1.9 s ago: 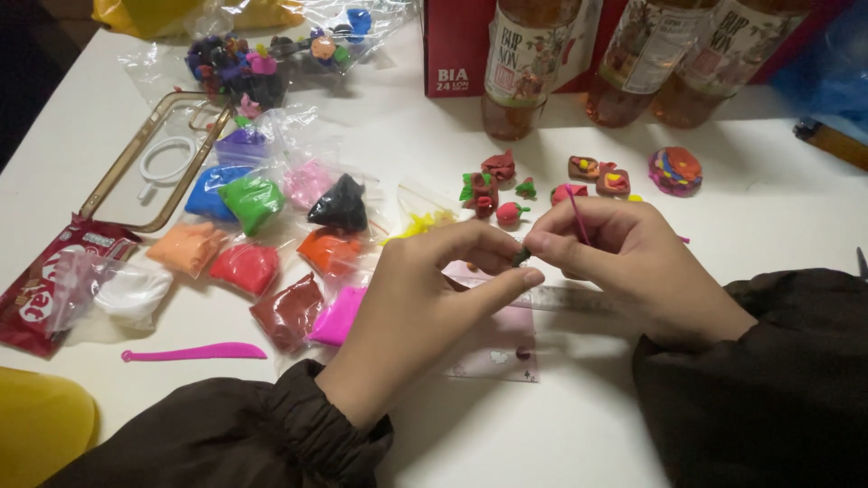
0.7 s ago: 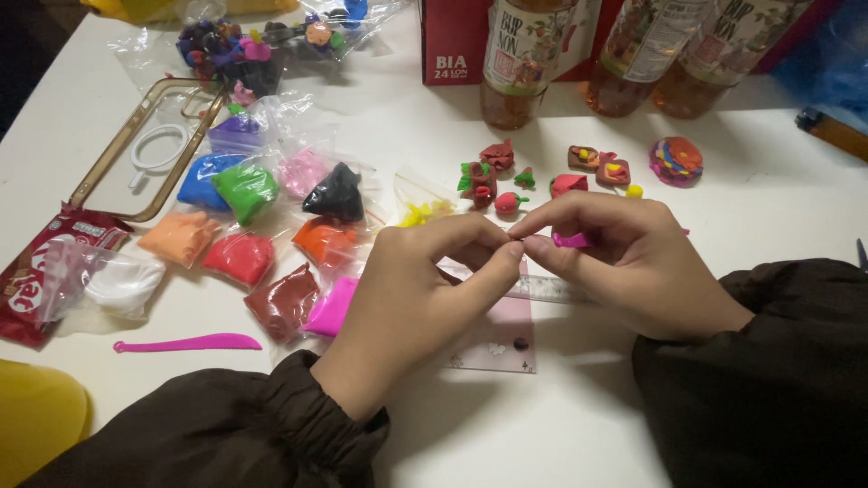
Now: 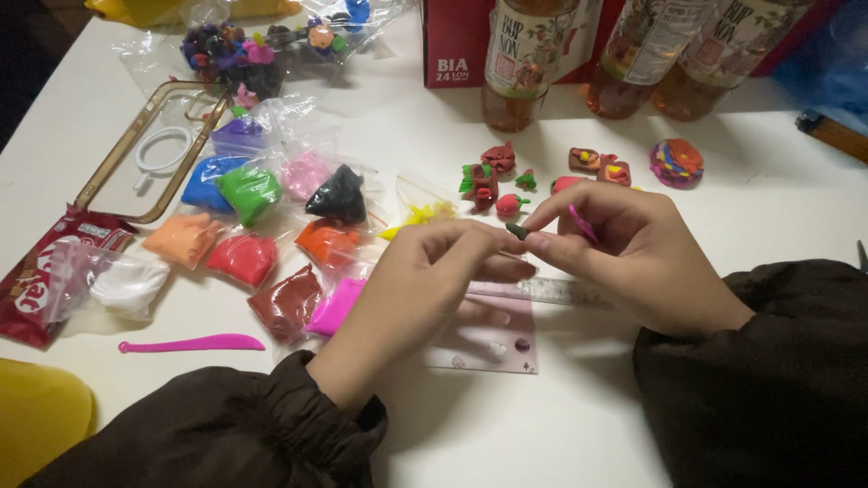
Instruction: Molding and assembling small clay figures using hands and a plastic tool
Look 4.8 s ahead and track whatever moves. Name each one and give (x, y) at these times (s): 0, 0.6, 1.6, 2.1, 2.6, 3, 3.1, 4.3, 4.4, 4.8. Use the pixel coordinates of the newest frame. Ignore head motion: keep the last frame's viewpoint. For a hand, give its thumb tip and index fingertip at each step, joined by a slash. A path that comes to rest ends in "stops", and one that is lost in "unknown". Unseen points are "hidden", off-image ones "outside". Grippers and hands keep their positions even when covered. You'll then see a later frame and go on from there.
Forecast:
small dark green clay piece: (517, 230) (518, 230) (535, 241) (533, 249) (547, 227) (544, 241) (540, 240) (518, 241) (503, 225) (450, 174)
pink plastic clay knife: (582, 224) (566, 197) (534, 226) (567, 204) (593, 194) (586, 202) (579, 208) (555, 237) (569, 203) (518, 236)
left hand: (501, 228)/(527, 250) (511, 233)/(517, 239) (523, 242)/(533, 250) (529, 251)/(527, 265) (521, 239)/(536, 231) (525, 245)/(548, 261) (529, 248)/(550, 262) (509, 242)/(523, 239) (488, 229)/(499, 223) (437, 182)/(443, 180)
right hand: (533, 241)/(529, 234) (570, 191)/(541, 217) (553, 221)/(548, 247) (558, 213)/(536, 214) (555, 213)/(546, 218) (552, 226)/(547, 234) (546, 232)/(539, 234) (531, 247)/(510, 209) (540, 230)/(525, 187) (502, 258)/(493, 233)

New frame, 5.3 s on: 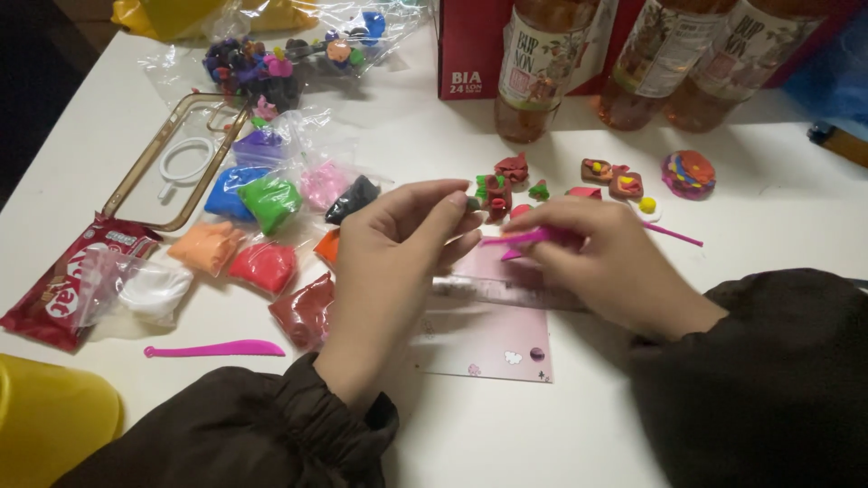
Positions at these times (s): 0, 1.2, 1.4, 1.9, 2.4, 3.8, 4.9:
small dark green clay piece: (472, 203) (508, 247) (506, 242) (511, 239) (529, 236) (517, 244) (538, 222)
small orange clay ball: hidden (515, 241) (514, 242) (517, 241) (537, 235) (524, 243) (543, 225)
pink plastic clay knife: (538, 237) (574, 240) (571, 242) (581, 227) (610, 196) (605, 196) (580, 231)
left hand: (460, 198)/(467, 191) (501, 237)/(516, 223) (493, 225)/(517, 218) (473, 232)/(503, 203) (530, 262)/(532, 247) (517, 255)/(508, 239) (479, 255)/(483, 229)
right hand: (520, 242)/(503, 231) (525, 249)/(512, 223) (527, 250)/(512, 229) (529, 249)/(517, 231) (549, 239)/(539, 228) (551, 228)/(527, 218) (576, 230)/(545, 225)

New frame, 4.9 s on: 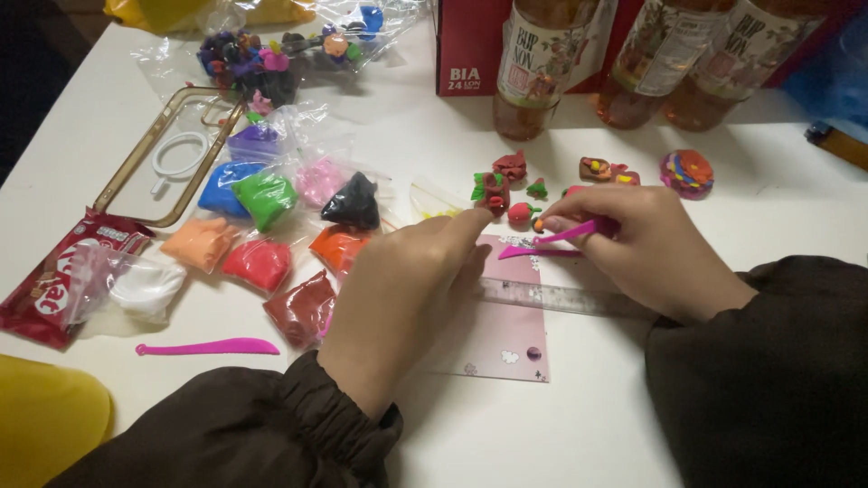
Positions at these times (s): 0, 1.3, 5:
pink plastic clay knife: (576, 232) (515, 279) (542, 285)
bag of purple clay: (254, 141) (254, 141) (278, 139)
left hand: (475, 255)/(479, 229) (504, 295)/(486, 284) (297, 139)/(273, 113)
right hand: (572, 231)/(542, 225) (525, 291)/(524, 283) unknown

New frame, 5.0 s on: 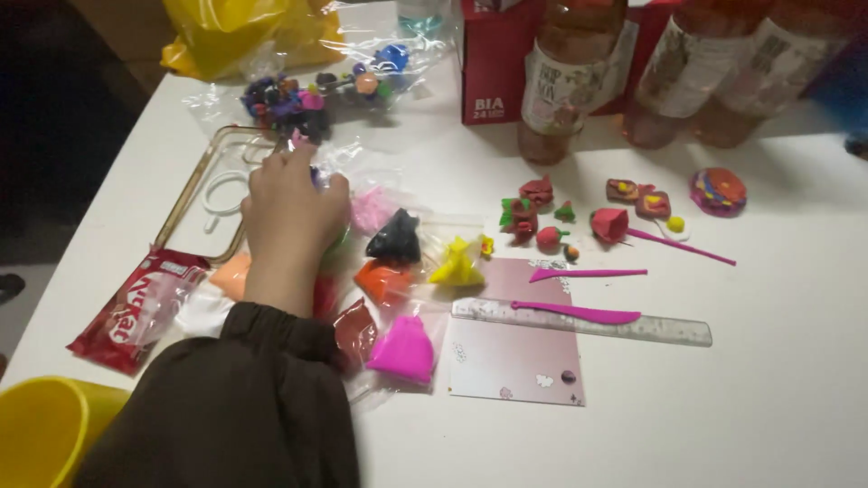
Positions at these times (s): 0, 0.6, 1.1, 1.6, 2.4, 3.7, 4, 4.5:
bag of purple clay: (317, 179) (284, 112) (512, 290) (493, 264) stops
red clay rose: (609, 225) (609, 225) (609, 225) (609, 225) (606, 196) hidden hidden hidden
dark red clay figure with green leaves: (518, 218) (518, 218) (518, 218) (518, 218) (518, 218) (542, 219) (536, 211) (526, 214)
left hand: (335, 178)/(312, 154) (315, 130)/(255, 66) (506, 255)/(546, 242) (481, 210)/(518, 220) (494, 209)/(518, 222) (495, 209)/(517, 229) (496, 209)/(516, 228) (497, 205)/(514, 215)

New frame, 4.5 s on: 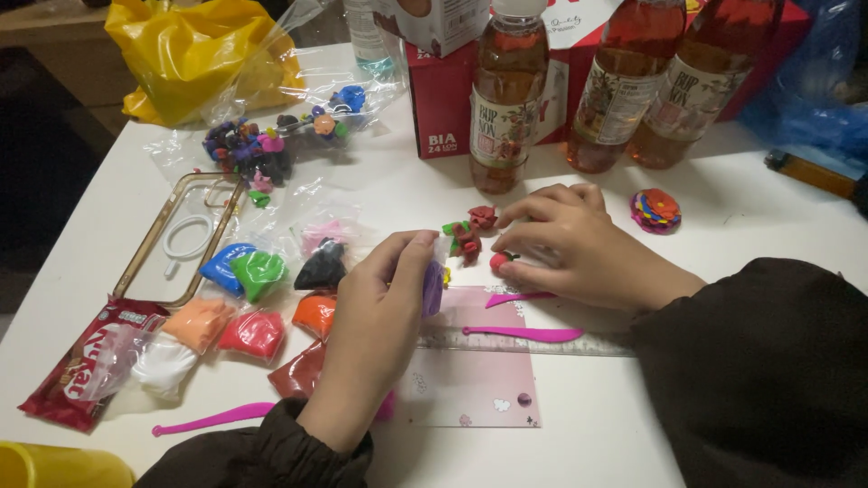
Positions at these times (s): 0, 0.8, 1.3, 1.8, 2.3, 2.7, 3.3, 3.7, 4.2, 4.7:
bag of purple clay: (433, 285) (432, 286) (431, 287) (425, 281) (422, 276) (426, 283) (462, 306) (452, 305) stops
red clay rose: hidden (546, 216) (546, 216) (546, 216) (546, 216) (546, 216) (546, 216) (546, 216) (522, 200) (538, 217)
yellow clay flower: (446, 278) (446, 278) (446, 278) (446, 278) (503, 265) (547, 256) (557, 275) stops
small red clay apple: (499, 262) (511, 245) stops
left hand: (426, 234)/(449, 242) (430, 233)/(447, 238) (430, 236)/(447, 239) (414, 231)/(438, 238) (410, 232)/(435, 238) (415, 234)/(442, 242) (448, 251)/(494, 255) (424, 240)/(489, 265) (423, 234)/(487, 260) (424, 233)/(482, 271)
right hand: (502, 274)/(497, 254) (535, 286)/(521, 265) (527, 280)/(522, 264) (525, 263)/(525, 247) (433, 277)/(449, 276) (563, 272)/(555, 260) (607, 246)/(598, 229) (611, 228)/(604, 205) (571, 230)/(532, 196) (563, 232)/(544, 227)

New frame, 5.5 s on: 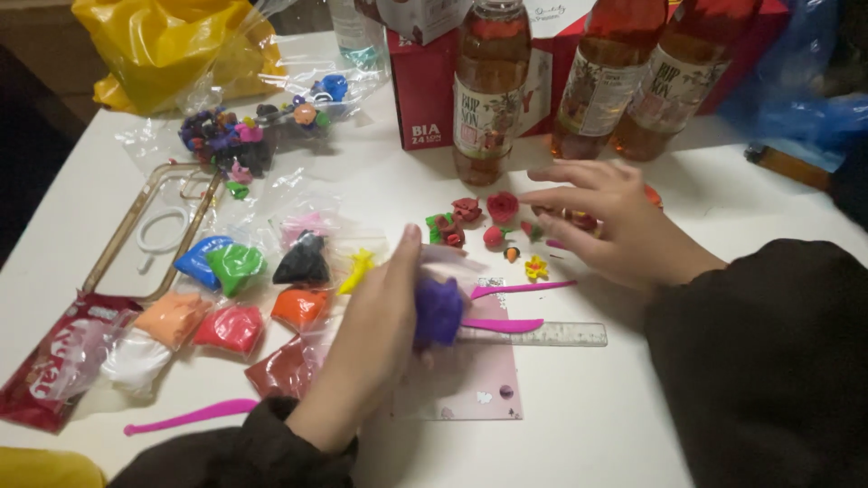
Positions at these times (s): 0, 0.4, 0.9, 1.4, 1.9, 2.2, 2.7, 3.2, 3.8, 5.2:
bag of purple clay: (438, 308) (466, 338) (491, 292) (507, 329) (505, 333) (495, 311) (466, 295) (473, 282) (470, 286) (473, 298)
left hand: (415, 231)/(471, 272) (502, 312)/(474, 329) (508, 329)/(479, 331) (493, 320)/(524, 334) (484, 319)/(507, 346) (481, 305)/(497, 317) (498, 325)/(482, 250) (483, 295)/(479, 260) (482, 296)/(472, 266) (482, 293)/(458, 293)
right hand: (544, 232)/(522, 212) (498, 309)/(492, 304) (504, 298)/(513, 306) (503, 308)/(514, 326) (507, 305)/(509, 325) (509, 286)/(509, 290) (513, 288)/(500, 296) (509, 277)/(495, 270) (505, 296)/(501, 295) (508, 300)/(499, 290)

